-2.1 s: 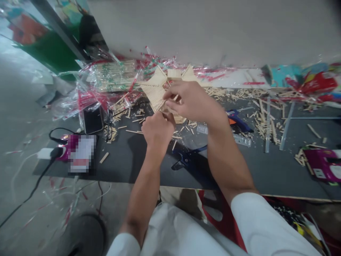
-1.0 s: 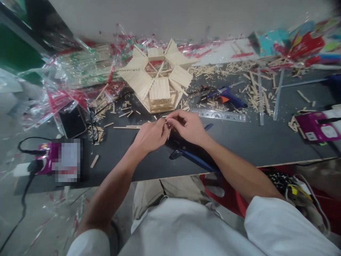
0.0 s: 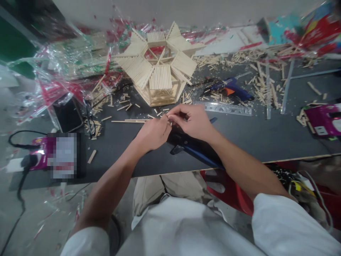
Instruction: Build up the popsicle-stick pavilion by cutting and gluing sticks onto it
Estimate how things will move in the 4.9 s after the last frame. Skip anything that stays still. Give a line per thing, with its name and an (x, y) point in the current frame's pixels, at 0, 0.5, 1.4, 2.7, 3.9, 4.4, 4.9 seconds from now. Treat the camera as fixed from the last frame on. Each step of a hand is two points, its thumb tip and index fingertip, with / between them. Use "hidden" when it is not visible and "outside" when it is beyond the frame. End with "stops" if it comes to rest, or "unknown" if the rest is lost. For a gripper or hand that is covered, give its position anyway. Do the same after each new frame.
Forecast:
blue-handled cutting pliers: (190, 145) (190, 145) (190, 145) (190, 145) (187, 128) (179, 126) (178, 124)
short wooden stick piece: (169, 119) (170, 118) (172, 123) (169, 128) stops
left hand: (166, 123)/(166, 126) (170, 117)/(169, 131) (164, 115)/(170, 114) (165, 113)/(167, 110) (164, 115)/(166, 113) (167, 118)/(169, 115) (167, 119)/(170, 115)
right hand: (169, 117)/(167, 119) (169, 113)/(169, 114) (169, 113)/(166, 117) (172, 112)/(169, 111) (196, 135)/(194, 143) (186, 138)/(181, 140) (185, 139)/(178, 135)

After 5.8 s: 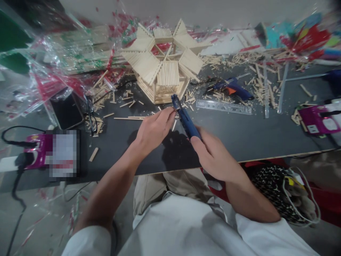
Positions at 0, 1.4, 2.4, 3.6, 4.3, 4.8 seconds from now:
blue-handled cutting pliers: (185, 119) (185, 119) (181, 118) (191, 132) stops
blue hot glue gun: (233, 87) (233, 87) (233, 87) hidden outside outside
left hand: (175, 115)/(176, 112) (174, 114)/(175, 111) (172, 114)/(172, 112) (165, 108)/(167, 110) (160, 106)/(159, 100) (166, 111)/(166, 107)
right hand: (191, 136)/(183, 132) (189, 134)/(182, 132) (183, 130)/(187, 138) unknown

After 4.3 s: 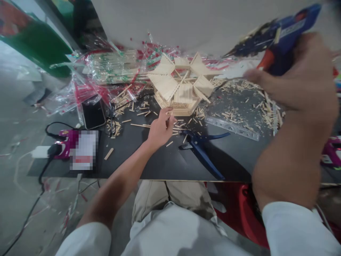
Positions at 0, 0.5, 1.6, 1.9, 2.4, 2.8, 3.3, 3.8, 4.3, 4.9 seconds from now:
blue hot glue gun: (280, 39) (216, 44) (197, 62) (198, 60) (198, 58) (202, 56) (208, 52) (242, 87) (236, 106) (236, 106)
short trimmed wooden stick: hidden hidden (176, 117) (177, 117) (177, 117) (177, 116) (177, 115) (177, 115) (172, 110) (177, 101)
left hand: (173, 117)/(173, 112) (177, 122)/(178, 119) (180, 120)/(177, 119) (180, 120)/(177, 119) (177, 120)/(179, 116) (177, 120)/(177, 114) (181, 117)/(177, 119) (182, 115)/(175, 124) (176, 111)/(169, 120) (173, 107)/(170, 116)
right hand: (243, 68)/(271, 48) (202, 73)/(214, 52) (203, 76)/(199, 68) (203, 76)/(200, 64) (202, 75)/(200, 57) (204, 74)/(203, 55) (207, 71)/(210, 49) (232, 97)/(253, 94) (177, 110)/(174, 111) (181, 105)/(176, 105)

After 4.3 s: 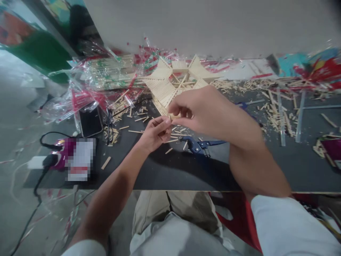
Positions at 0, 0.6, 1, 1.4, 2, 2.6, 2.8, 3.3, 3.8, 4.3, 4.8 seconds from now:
short trimmed wooden stick: (170, 117) (176, 108) (174, 104) stops
left hand: (174, 120)/(167, 128) (171, 115)/(169, 123) (170, 118)/(170, 118) (169, 120)/(171, 114) (170, 122)/(171, 109) stops
right hand: (176, 118)/(173, 118) (180, 112)/(175, 112) (175, 109)/(172, 107) (176, 101)/(173, 102) (170, 99)/(170, 101) (169, 98)/(170, 98) (169, 99)/(169, 100) (167, 100)/(169, 100) (171, 101)/(171, 101) (173, 100)/(176, 101) (170, 102)/(174, 101)

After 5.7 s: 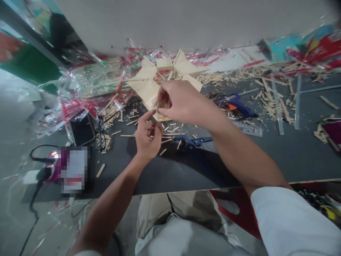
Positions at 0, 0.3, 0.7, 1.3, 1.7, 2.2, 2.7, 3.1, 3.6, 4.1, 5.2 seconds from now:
left hand: (160, 120)/(155, 111) (153, 117)/(158, 106) (155, 117)/(161, 106) (159, 124)/(160, 105) (158, 123)/(159, 104) (157, 123)/(159, 104) (157, 124)/(159, 104) (158, 124)/(156, 110) (161, 122)/(160, 117) (164, 126)/(167, 131) (158, 128)/(164, 129)
right hand: (162, 111)/(161, 106) (160, 112)/(159, 106) (162, 113)/(161, 107) (158, 112)/(159, 107) (159, 112)/(160, 107) (160, 107)/(160, 113) (159, 106)/(160, 111) (160, 109)/(156, 109) (163, 109)/(163, 105) (210, 103)/(210, 109) (215, 103)/(213, 108)

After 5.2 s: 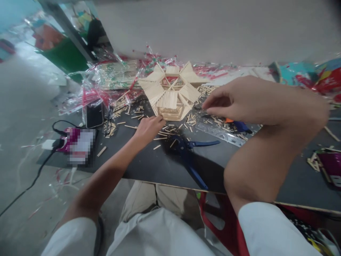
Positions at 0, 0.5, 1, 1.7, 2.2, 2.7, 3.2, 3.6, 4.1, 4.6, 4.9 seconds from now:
left hand: (158, 125)/(164, 127) (156, 115)/(152, 116) (159, 104)/(145, 107) (158, 104)/(148, 108) (158, 103)/(148, 108) (157, 103)/(149, 108) (156, 101)/(153, 111) (156, 102)/(156, 112) (158, 104)/(154, 113) (161, 107)/(155, 113) (159, 105)/(155, 113)
right hand: (206, 110)/(205, 114) (167, 105)/(164, 107) (164, 102)/(160, 105) (162, 104)/(160, 106) (161, 105)/(160, 106) (164, 107)/(160, 106) (164, 108)/(161, 104) (165, 108)/(160, 105) (166, 107)/(161, 105) (170, 110)/(167, 106) (213, 108)/(219, 103)

